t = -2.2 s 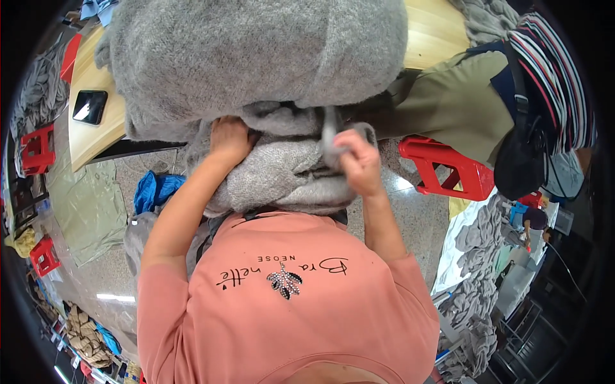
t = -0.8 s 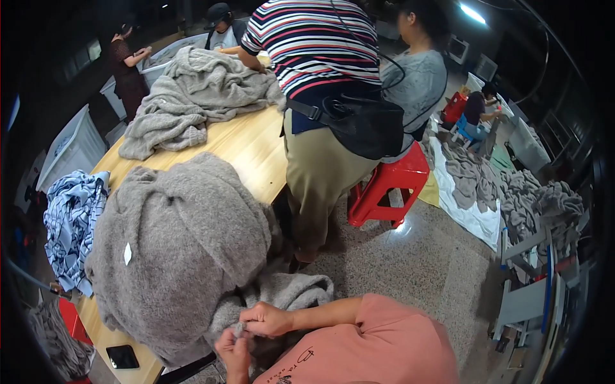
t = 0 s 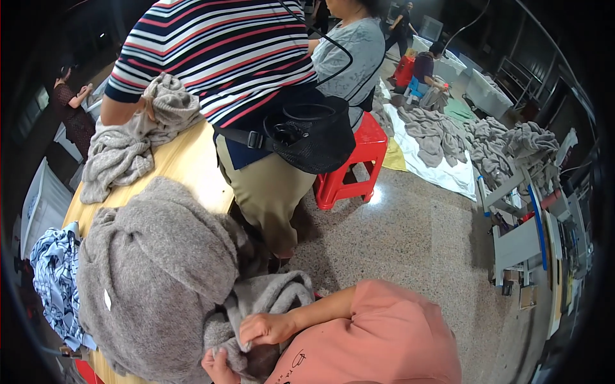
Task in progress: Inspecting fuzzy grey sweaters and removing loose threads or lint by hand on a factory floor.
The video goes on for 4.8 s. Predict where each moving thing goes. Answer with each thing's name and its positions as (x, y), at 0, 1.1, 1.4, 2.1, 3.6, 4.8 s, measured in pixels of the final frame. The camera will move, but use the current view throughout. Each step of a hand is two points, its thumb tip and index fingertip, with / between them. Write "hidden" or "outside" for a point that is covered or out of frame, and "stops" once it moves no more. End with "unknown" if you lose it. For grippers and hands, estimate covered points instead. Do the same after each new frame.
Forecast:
fuzzy grey sweater with rhinestone buttons: (255, 312) (258, 311) (257, 310) (261, 311) (240, 337) (242, 338)
left hand: (222, 352)/(220, 348) (235, 351)/(238, 357) (230, 349)/(234, 352) (226, 354)/(226, 349) (239, 339)/(238, 337) (248, 339)/(247, 338)
right hand: (254, 345)/(248, 345) (245, 351)/(248, 346) (239, 349)/(236, 345) (238, 343)/(238, 340) (240, 332)/(241, 332) (240, 333)/(240, 333)

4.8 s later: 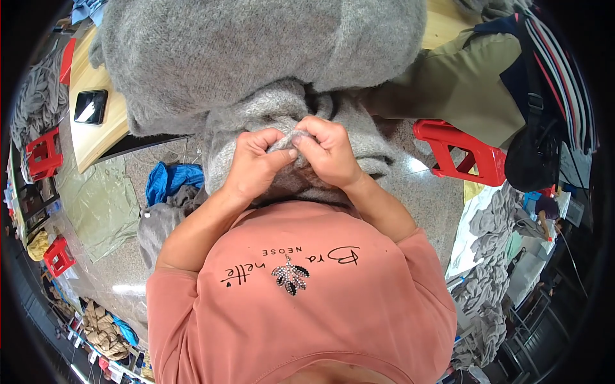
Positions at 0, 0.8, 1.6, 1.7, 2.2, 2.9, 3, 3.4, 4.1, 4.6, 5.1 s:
fuzzy grey sweater with rhinestone buttons: (290, 144) (303, 146) (303, 146) (303, 144) (299, 144) (293, 145) (293, 145) (295, 143) (294, 144) (295, 144) (288, 141)
left hand: (293, 152)/(294, 151) (251, 115)/(252, 111) (293, 156)/(295, 155) (307, 156)/(309, 158) (291, 145)/(297, 147) (283, 147)/(290, 147) (282, 147)/(290, 147) (282, 153)/(291, 151) (288, 154)/(297, 141) (287, 153)/(297, 145) (290, 157)/(290, 144)
right hand: (296, 139)/(295, 138) (329, 163)/(338, 140) (338, 193)/(333, 193) (320, 182)/(312, 181) (316, 176)/(305, 169) (324, 167)/(313, 160) (324, 171)/(312, 161) (311, 165)/(307, 157) (314, 168)/(305, 156) (314, 172)/(309, 167) (310, 154)/(302, 149)

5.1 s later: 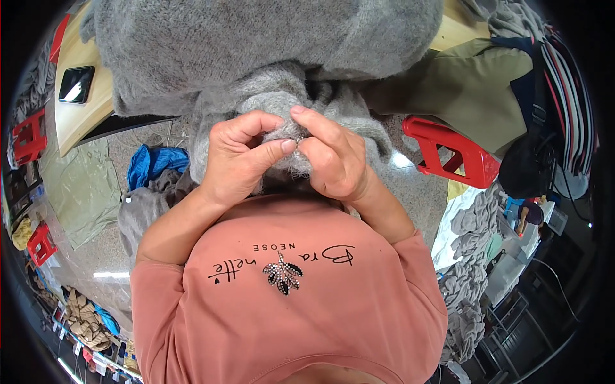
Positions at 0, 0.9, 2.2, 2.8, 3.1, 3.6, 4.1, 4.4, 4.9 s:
fuzzy grey sweater with rhinestone buttons: (288, 128) (288, 123) (289, 127) (296, 128) (293, 134) (250, 137) (278, 133) (286, 127) (296, 130)
left hand: (290, 145)/(290, 131) (275, 137)/(280, 132) (266, 150)/(278, 146) (249, 128)/(256, 118) (275, 136)/(277, 131) (310, 152)/(307, 146) (259, 99)/(259, 99) (241, 98)/(245, 94) (218, 91)/(226, 87)
right hand: (311, 143)/(304, 137) (311, 150)/(298, 133) (304, 158)/(291, 144) (346, 122)/(340, 102) (311, 148)/(302, 124) (323, 141)/(319, 137) (331, 147)/(328, 123) (360, 138)/(349, 117) (373, 139)/(376, 117)

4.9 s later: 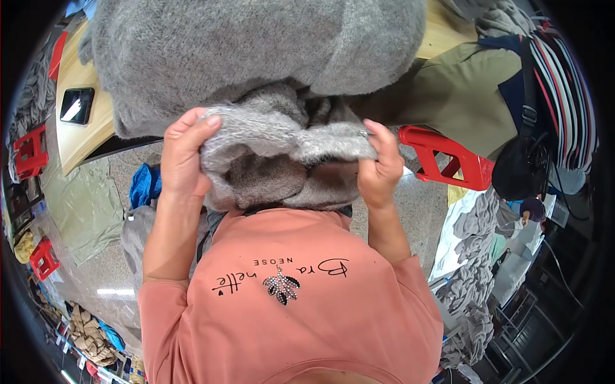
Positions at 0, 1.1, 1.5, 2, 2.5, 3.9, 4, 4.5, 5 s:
fuzzy grey sweater with rhinestone buttons: (288, 149) (276, 140) (282, 135) (281, 139) (275, 140) (294, 149) (294, 150) (292, 149) (288, 147)
left hand: (213, 116)/(221, 111) (277, 156)/(279, 156) (276, 154)/(277, 140) (276, 161)/(274, 156) (278, 157)/(272, 156) (282, 165)/(278, 153) (269, 154)/(266, 149) (280, 147)/(276, 151) (282, 166)/(282, 163)
right hand: (364, 153)/(366, 131) (306, 160)/(288, 151) (306, 151)/(290, 134) (302, 176)/(292, 163) (297, 168)/(290, 151) (302, 172)/(292, 158) (296, 163)/(284, 154) (328, 199)/(302, 163) (300, 146)/(299, 148)

